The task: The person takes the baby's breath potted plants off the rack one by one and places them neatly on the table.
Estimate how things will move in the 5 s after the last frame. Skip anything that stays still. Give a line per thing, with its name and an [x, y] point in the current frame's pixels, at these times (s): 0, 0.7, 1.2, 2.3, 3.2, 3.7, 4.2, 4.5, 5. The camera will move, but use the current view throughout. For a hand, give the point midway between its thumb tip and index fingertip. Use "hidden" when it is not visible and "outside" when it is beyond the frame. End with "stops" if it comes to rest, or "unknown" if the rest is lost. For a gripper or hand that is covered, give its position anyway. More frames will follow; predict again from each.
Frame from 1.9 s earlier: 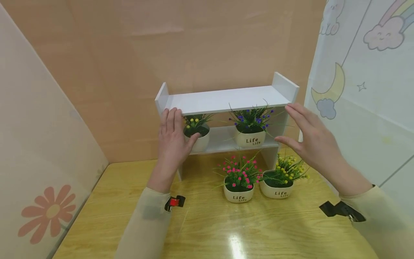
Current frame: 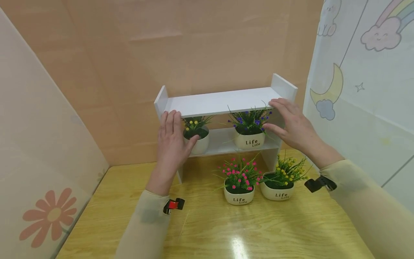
left hand: [190, 125] [192, 131] [191, 135] [193, 138] [195, 133] [196, 134] [197, 134] [197, 135] [197, 140]

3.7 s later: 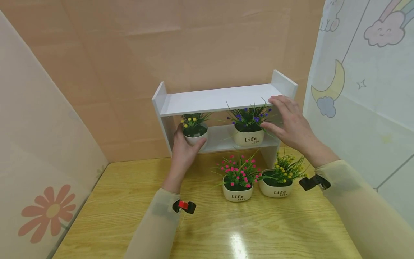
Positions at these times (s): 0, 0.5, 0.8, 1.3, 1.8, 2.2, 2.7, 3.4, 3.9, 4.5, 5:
yellow flowers in round white pot: [195, 132] [195, 131] [195, 132] [195, 134] [194, 140] [193, 145] [193, 154] [192, 164] [193, 172] [194, 179] [195, 183]
left hand: [195, 131] [196, 132] [196, 132] [196, 137] [195, 143] [195, 150] [193, 159] [194, 170] [194, 178] [195, 185] [197, 188]

